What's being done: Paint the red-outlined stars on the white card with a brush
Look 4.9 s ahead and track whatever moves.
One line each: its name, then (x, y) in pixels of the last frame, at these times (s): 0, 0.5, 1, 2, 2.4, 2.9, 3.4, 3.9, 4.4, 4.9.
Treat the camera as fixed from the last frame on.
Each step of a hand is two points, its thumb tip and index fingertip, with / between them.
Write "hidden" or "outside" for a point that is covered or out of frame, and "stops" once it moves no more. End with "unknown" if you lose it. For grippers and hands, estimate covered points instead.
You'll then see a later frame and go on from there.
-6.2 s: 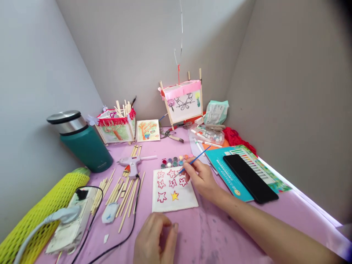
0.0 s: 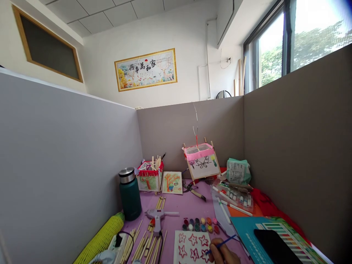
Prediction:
thin blue paintbrush: hidden hidden (220, 243) (215, 246) (215, 247) (213, 249) stops

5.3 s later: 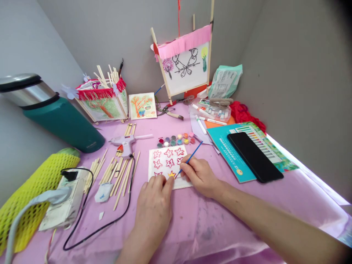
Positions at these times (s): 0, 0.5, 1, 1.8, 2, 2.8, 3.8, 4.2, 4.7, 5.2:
thin blue paintbrush: (188, 161) (188, 160) (188, 161) (188, 161) (192, 160) (172, 131) (197, 158) (193, 164) (191, 165) (191, 167)
left hand: (163, 192)/(173, 178) (163, 192)/(172, 179) (162, 192)/(172, 179) (162, 191)/(172, 179) (162, 191)/(171, 177) (164, 191)/(172, 180) (167, 189)/(172, 180) stops
right hand: (181, 164)/(181, 170) (181, 164)/(181, 171) (181, 166)/(181, 171) (181, 166)/(180, 172) (184, 164)/(183, 170) (167, 134)/(165, 137) (188, 162)/(188, 171) (183, 169)/(184, 177) (181, 170)/(180, 176) (181, 172)/(181, 178)

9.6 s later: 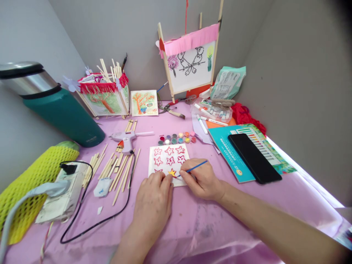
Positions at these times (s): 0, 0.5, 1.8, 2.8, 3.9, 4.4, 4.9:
thin blue paintbrush: (191, 169) (198, 160) (176, 127) (184, 150) (182, 151) stops
left hand: (170, 186)/(173, 178) (169, 187)/(173, 178) (172, 202)/(176, 193) (172, 201)/(173, 184) stops
right hand: (182, 173)/(182, 178) (188, 163)/(186, 170) (169, 131)/(168, 135) (177, 155)/(179, 162) (175, 156)/(177, 164) (175, 156)/(175, 163) (174, 157)/(174, 163)

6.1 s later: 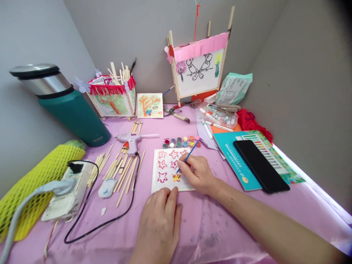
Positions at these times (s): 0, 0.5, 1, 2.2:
thin blue paintbrush: (188, 156) (188, 158) (186, 159) (186, 136)
right hand: (180, 163)/(181, 171) (179, 163)/(181, 171) (177, 164)/(180, 172) (176, 138)/(174, 140)

